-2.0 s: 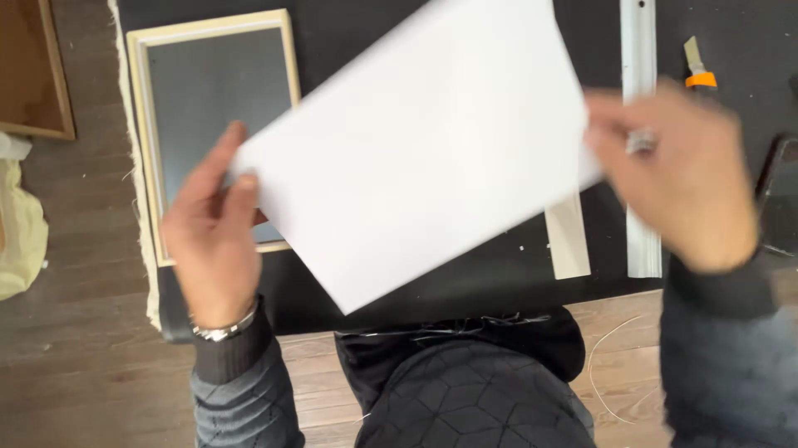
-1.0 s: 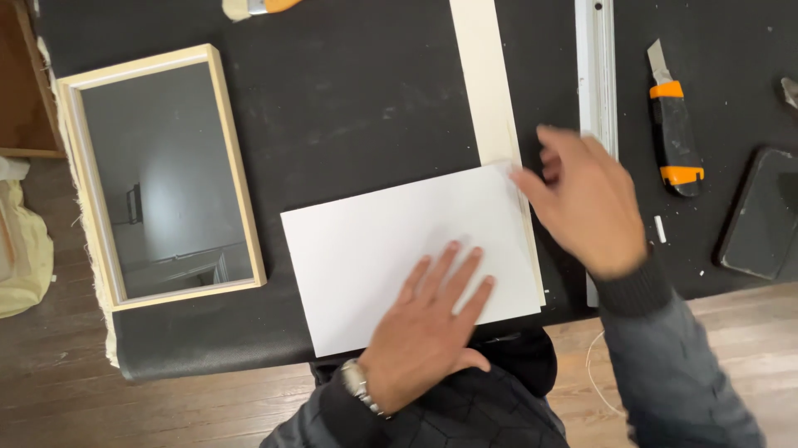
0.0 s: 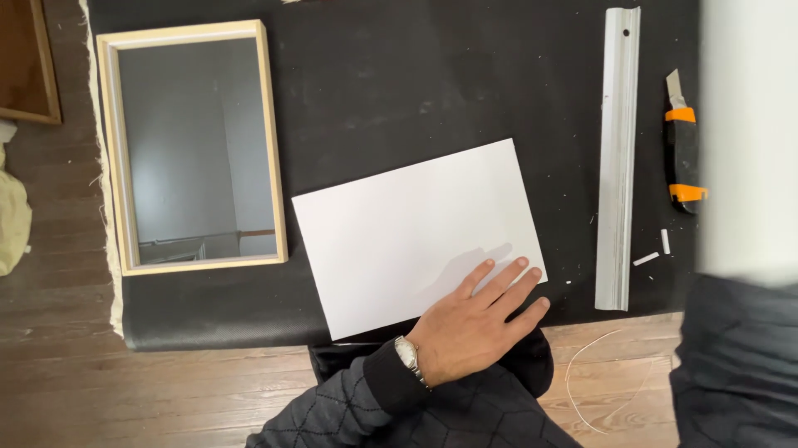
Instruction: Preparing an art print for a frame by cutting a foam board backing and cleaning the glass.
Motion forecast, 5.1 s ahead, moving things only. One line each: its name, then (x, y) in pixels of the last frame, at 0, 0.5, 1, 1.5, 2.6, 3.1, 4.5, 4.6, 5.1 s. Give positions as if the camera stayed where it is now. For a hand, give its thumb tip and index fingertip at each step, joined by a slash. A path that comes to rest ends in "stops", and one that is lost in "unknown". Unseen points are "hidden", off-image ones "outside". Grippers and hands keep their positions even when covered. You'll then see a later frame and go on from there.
white rectangular sheet: (420, 236) (420, 236) (419, 241) (441, 246) (430, 231) (419, 225) stops
long off-white board strip: (539, 131) (553, 148) (549, 143) (549, 143) (549, 143) (542, 141) (510, 129) (512, 136) (508, 143)
left hand: (513, 331)/(539, 302) (373, 319)/(359, 289) (341, 325)/(300, 287) (368, 323)/(332, 277) (366, 320)/(338, 269) (478, 258)/(477, 205) (544, 232)/(534, 201) (533, 206)/(530, 173) (438, 178)/(439, 141)

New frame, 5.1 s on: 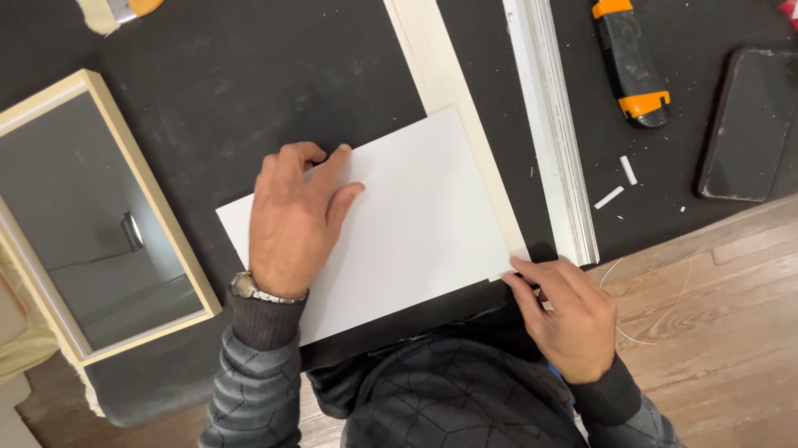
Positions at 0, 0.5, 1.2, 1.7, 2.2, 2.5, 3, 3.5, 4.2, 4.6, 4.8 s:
aluminium ruler: (545, 118) (540, 116) (546, 108) (562, 126) (530, 130) (481, 138) (472, 139) stops
left hand: (360, 189)/(343, 148) (357, 200)/(333, 159) (415, 270)/(390, 199) (451, 285)/(431, 223) (493, 247)/(467, 179) (515, 230)/(474, 138) (510, 227)/(467, 142) stops
right hand: (507, 277)/(516, 258) (574, 257)/(612, 242) (599, 246)/(611, 242) (604, 258)/(613, 251) (555, 297)/(543, 266) (531, 310)/(521, 286) (525, 311)/(515, 288) stops

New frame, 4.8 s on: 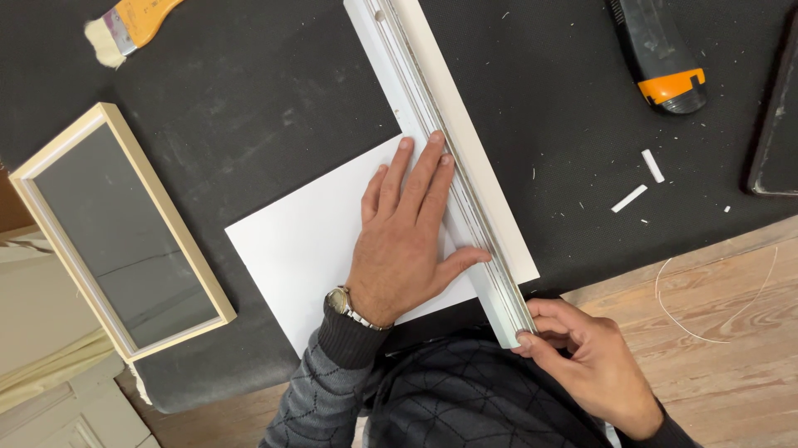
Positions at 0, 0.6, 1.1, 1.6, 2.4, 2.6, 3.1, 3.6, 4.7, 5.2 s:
orange and black utility knife: (651, 35) (651, 35) (651, 35) (651, 35) (651, 35) (651, 35) (651, 35) (689, 16) (483, 189) (514, 250)
left hand: (494, 261)/(446, 161) (494, 259)/(445, 162) (494, 262)/(442, 163) (492, 262)/(442, 163) (492, 262)/(439, 163) (493, 263)/(439, 164) (497, 261)/(440, 159) (506, 274)/(441, 161) (505, 267)/(446, 163) (502, 278)/(443, 163)
right hand: (525, 340)/(520, 310) (526, 341)/(521, 308) (526, 342)/(522, 310) (526, 341)/(521, 309) (525, 339)/(521, 307) (525, 340)/(521, 308) (622, 225)/(646, 202) (649, 84)/(674, 36) (486, 230)/(480, 172) (518, 290)/(514, 237)

